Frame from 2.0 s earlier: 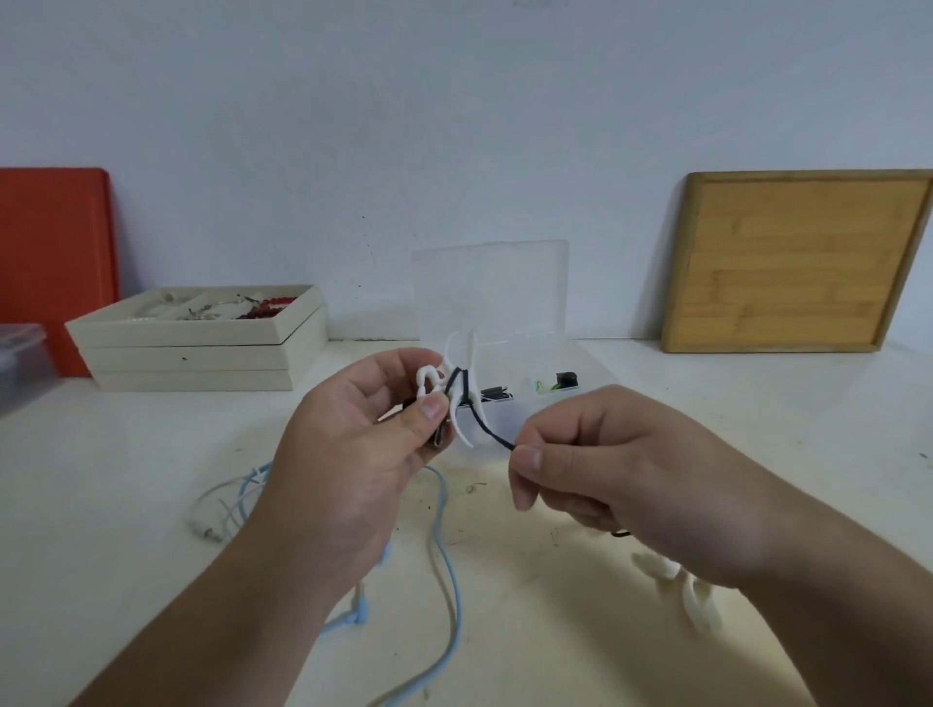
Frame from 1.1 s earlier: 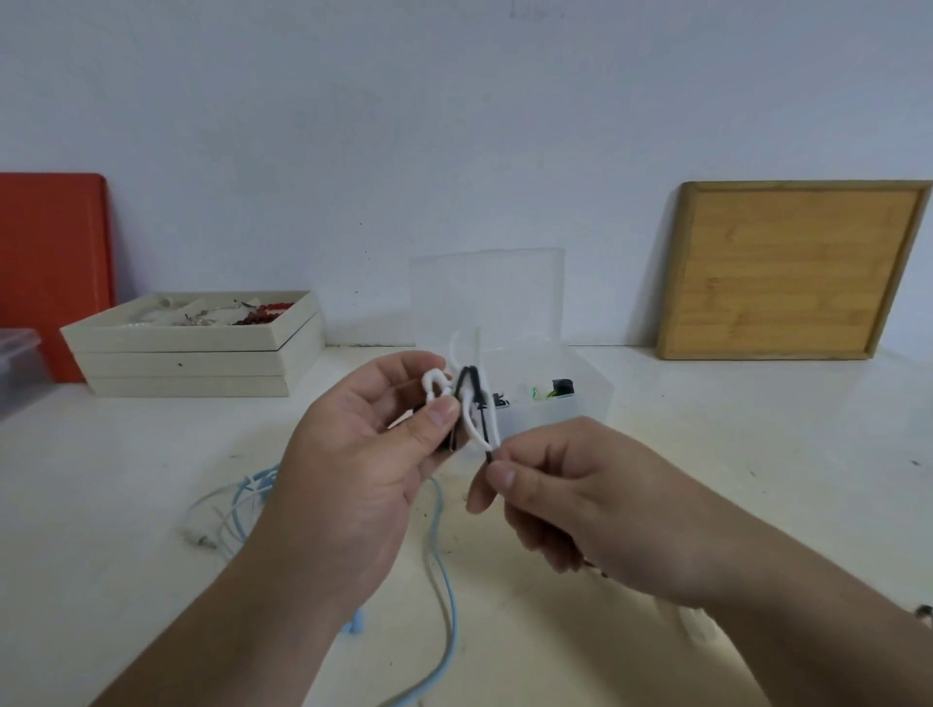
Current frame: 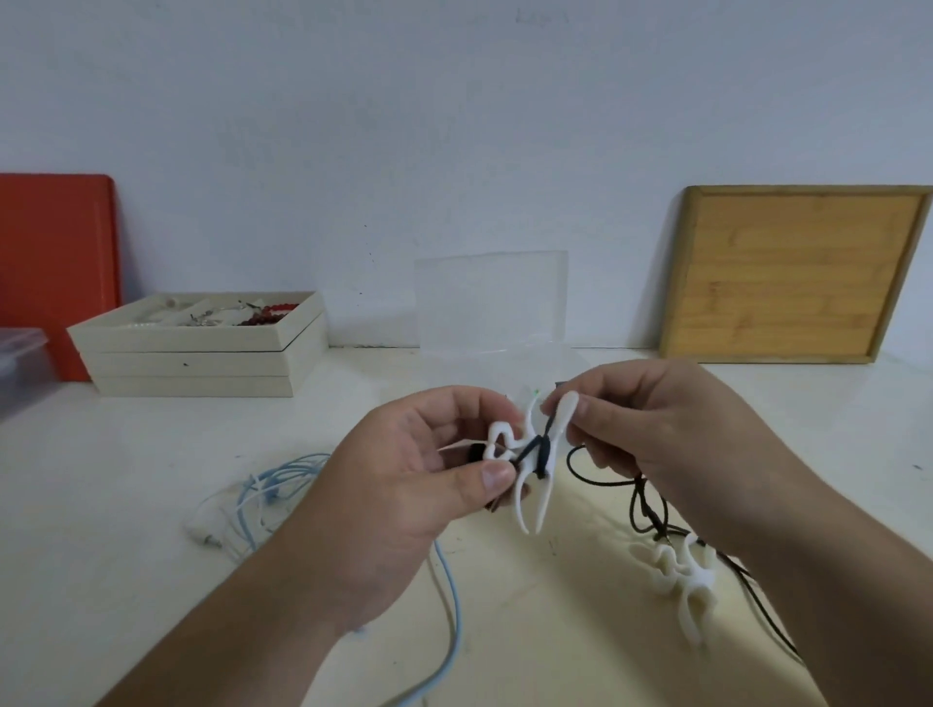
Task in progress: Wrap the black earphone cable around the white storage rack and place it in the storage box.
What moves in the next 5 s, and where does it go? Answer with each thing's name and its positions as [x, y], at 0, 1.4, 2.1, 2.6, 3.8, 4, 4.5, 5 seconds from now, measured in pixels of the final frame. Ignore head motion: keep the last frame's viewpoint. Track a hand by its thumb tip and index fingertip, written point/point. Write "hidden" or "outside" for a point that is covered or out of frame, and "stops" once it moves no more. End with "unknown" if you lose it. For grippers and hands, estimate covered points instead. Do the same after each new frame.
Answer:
white cable winder rack: [529, 455] [526, 458] [475, 403] [460, 407] [533, 482] [527, 466] [479, 405] [440, 385]
black earphones: [539, 453] [539, 449] [479, 388] [469, 400] [536, 476] [529, 452] [471, 389] [433, 370]
left hand: [512, 479]/[531, 433] [510, 474]/[533, 431] [465, 412]/[460, 377] [453, 414]/[454, 376] [511, 522]/[531, 460] [510, 494]/[519, 431] [450, 418]/[464, 363] [416, 394]/[432, 344]
right hand: [557, 398]/[544, 421] [570, 381]/[571, 423] [490, 473]/[487, 513] [489, 517]/[514, 545] [555, 427]/[568, 446] [531, 446]/[510, 485] [592, 356]/[561, 396] [572, 440]/[559, 436]

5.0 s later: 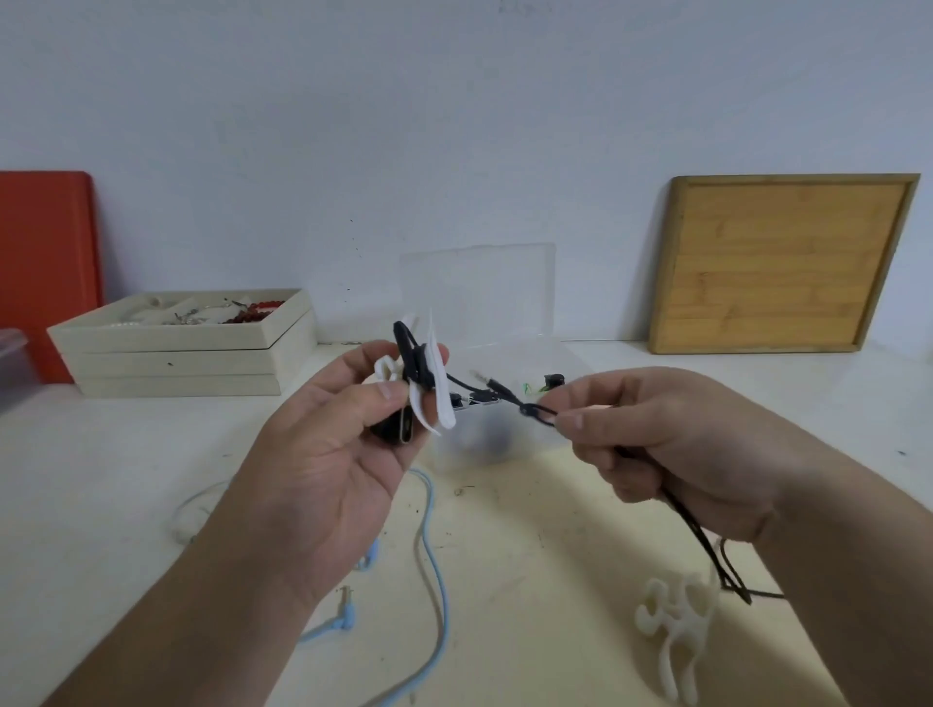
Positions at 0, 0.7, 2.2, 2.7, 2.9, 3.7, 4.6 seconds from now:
white cable winder rack: [423, 379] [461, 402] [385, 365] [423, 372] [395, 357] [380, 367] [455, 405]
black earphones: [415, 364] [456, 386] [376, 357] [413, 361] [384, 347] [378, 358] [458, 394]
left hand: [397, 389]/[414, 339] [457, 423]/[455, 357] [361, 375]/[379, 331] [404, 382]/[418, 333] [364, 368]/[385, 323] [364, 375]/[374, 337] [443, 412]/[440, 382]
right hand: [556, 432]/[544, 428] [540, 410]/[538, 447] [669, 362]/[664, 359] [456, 486]/[444, 466] [475, 477]/[466, 511] [756, 383]/[745, 304] [465, 459]/[451, 514]

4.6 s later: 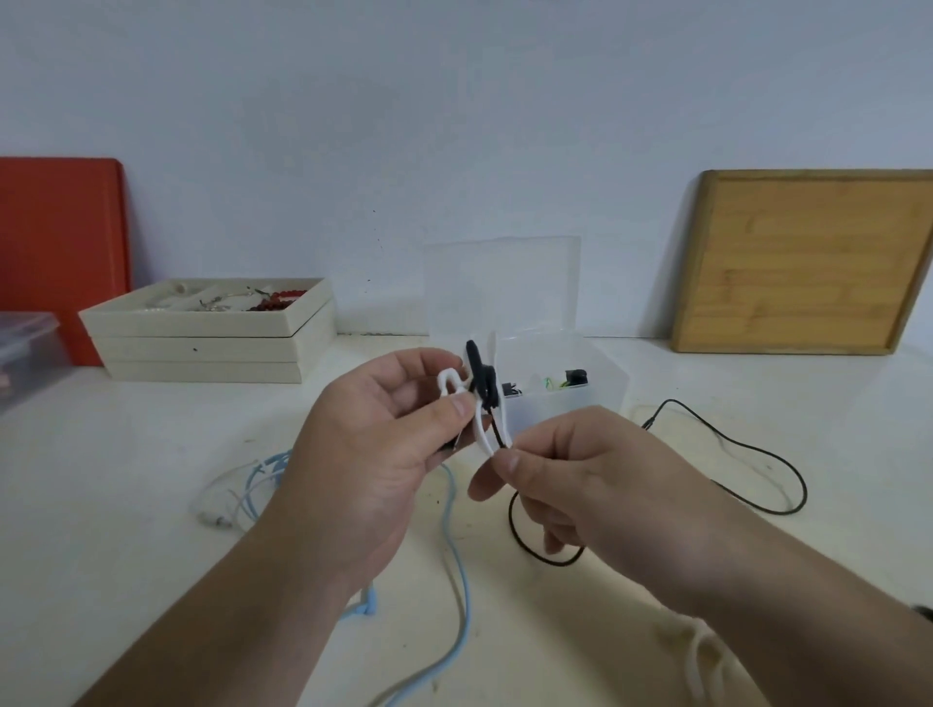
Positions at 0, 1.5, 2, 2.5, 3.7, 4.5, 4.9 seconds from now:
white cable winder rack: [483, 396] [480, 413] [546, 456] [484, 400] [487, 404] [538, 455] [485, 401]
black earphones: [485, 385] [489, 406] [554, 449] [490, 394] [494, 397] [547, 453] [491, 391]
left hand: [470, 403]/[468, 372] [465, 419]/[475, 378] [532, 473]/[557, 414] [476, 412]/[473, 368] [481, 420]/[484, 374] [534, 474]/[551, 416] [476, 412]/[475, 367]
right hand: [491, 450]/[477, 505] [501, 468]/[529, 525] [593, 352]/[594, 392] [489, 468]/[495, 531] [491, 492]/[503, 553] [583, 362]/[587, 406] [491, 466]/[498, 527]

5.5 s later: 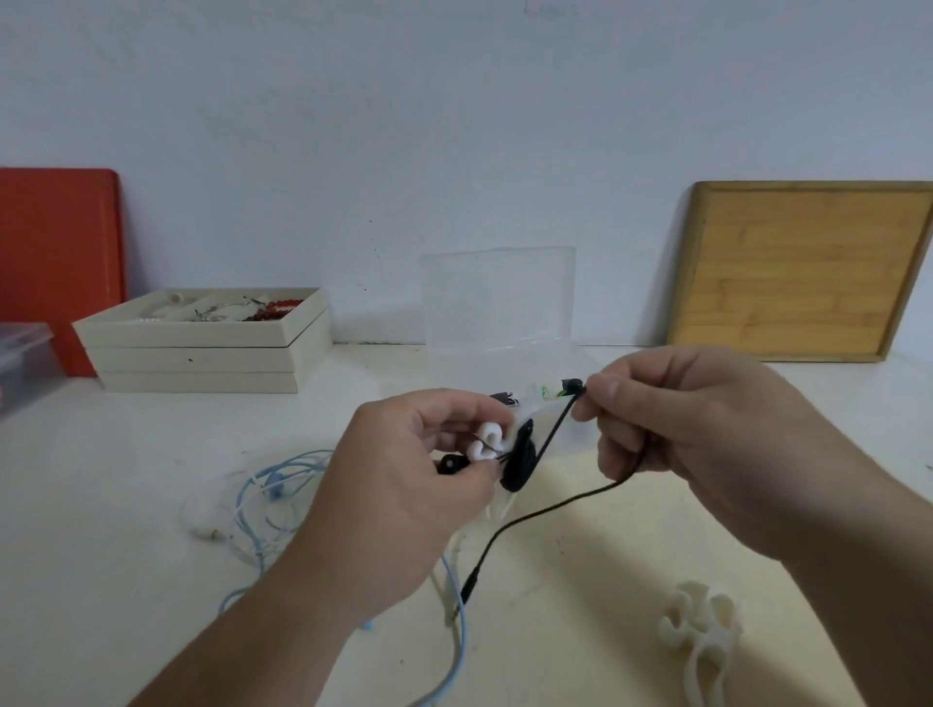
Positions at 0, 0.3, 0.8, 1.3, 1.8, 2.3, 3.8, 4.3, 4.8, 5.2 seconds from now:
white cable winder rack: [506, 452] [545, 473] [471, 408] [478, 427] [529, 468] [507, 423] [558, 505] [509, 462] [490, 417] [504, 408]
black earphones: [519, 461] [554, 478] [478, 400] [486, 423] [540, 470] [515, 410] [517, 507] [481, 467] [457, 434] [470, 435]
left hand: [489, 462]/[523, 414] [527, 496]/[556, 434] [463, 420]/[462, 377] [463, 435]/[479, 391] [532, 478]/[543, 416] [516, 446]/[507, 386] [541, 514]/[593, 444] [524, 463]/[526, 440] [499, 416]/[487, 403] [518, 436]/[491, 390]
right hand: [588, 385]/[593, 430] [576, 370]/[577, 413] [480, 486]/[485, 546] [530, 431]/[551, 477] [561, 389]/[584, 428] [509, 444]/[513, 509] [557, 430]/[600, 485] [518, 439]/[500, 471] [513, 425]/[511, 428] [499, 420]/[520, 441]

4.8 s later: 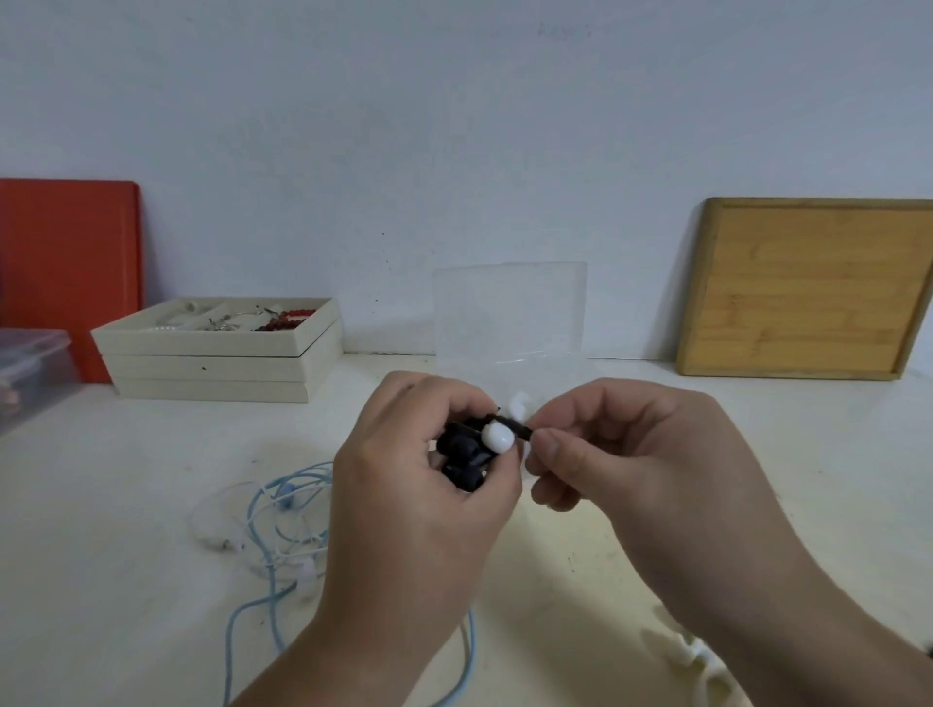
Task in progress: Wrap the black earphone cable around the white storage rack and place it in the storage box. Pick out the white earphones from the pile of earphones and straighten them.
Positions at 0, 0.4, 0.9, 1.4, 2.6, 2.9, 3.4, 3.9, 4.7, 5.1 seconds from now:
white cable winder rack: [503, 433] [518, 424] [511, 436] [536, 520] [472, 409] stops
black earphones: [469, 449] [483, 450] [509, 453] [562, 536] [485, 413] stops
white earphones: [270, 536] [270, 536] [270, 536] [270, 536] [270, 536] [332, 569] [339, 540] [421, 463] [521, 561] [587, 572]
light blue earphones: [284, 518] [284, 518] [284, 518] [284, 518] [284, 518] [284, 518] [284, 518] [393, 572] [430, 580] [430, 580]
left hand: [513, 432]/[502, 420] [533, 454]/[506, 408] [491, 435]/[493, 418] [566, 524]/[552, 474] [442, 349]/[451, 340] [426, 552]/[411, 511] [442, 444]/[450, 458] [452, 465]/[440, 474] [351, 338]/[329, 391] [557, 603]/[637, 506]
right hand: [527, 442]/[526, 446] [513, 437]/[534, 459] [514, 465]/[557, 457] [550, 510]/[569, 511] [593, 453]/[592, 474] [486, 547]/[475, 535] [492, 507]/[484, 454] [615, 395]/[612, 415] [604, 417]/[603, 472] [683, 349]/[646, 417]

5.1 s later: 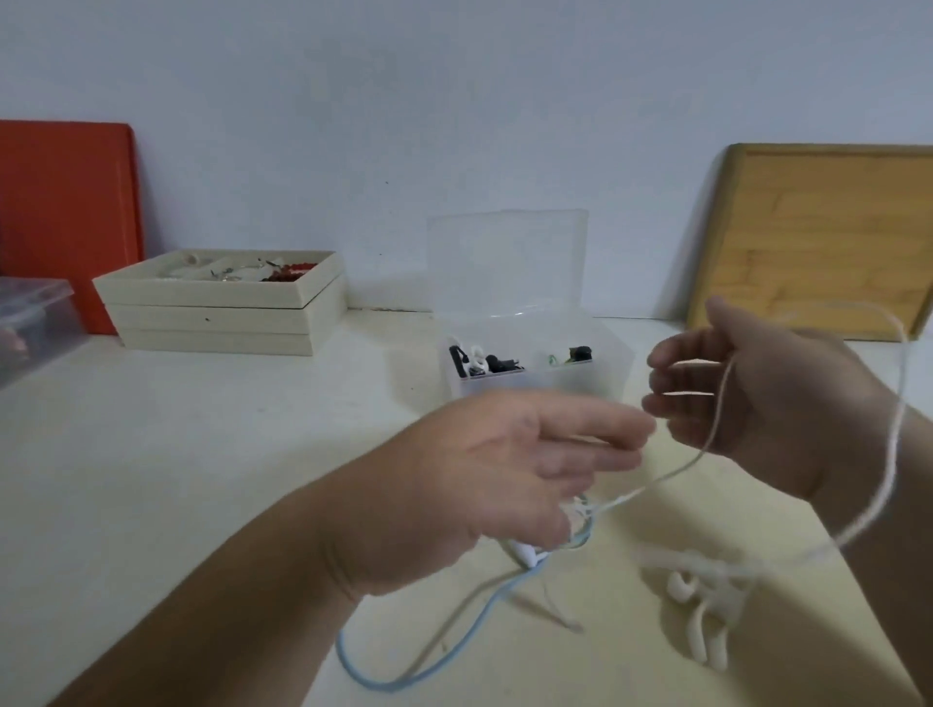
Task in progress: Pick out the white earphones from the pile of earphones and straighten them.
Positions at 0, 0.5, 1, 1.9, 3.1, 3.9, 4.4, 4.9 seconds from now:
white earphones: [590, 510] [548, 447] [429, 384] [494, 408] [447, 379] [484, 442] [473, 420] [514, 400]
light blue earphones: [503, 586] [503, 586] [428, 493] [439, 512] [422, 515] [427, 517] [432, 532] [438, 533]
left hand: [560, 534]/[644, 447] [549, 465]/[538, 487] [423, 383]/[403, 426] [481, 379]/[503, 405] [387, 321]/[358, 344] [433, 367]/[400, 369] [449, 338]/[419, 381] [429, 324]/[450, 369]
right hand: [698, 296]/[656, 364] [864, 206]/[779, 232] [728, 449]/[669, 424] [551, 388]/[562, 418] [604, 387]/[622, 365] [553, 463]/[560, 480] [447, 449]/[525, 473] [542, 410]/[543, 450]

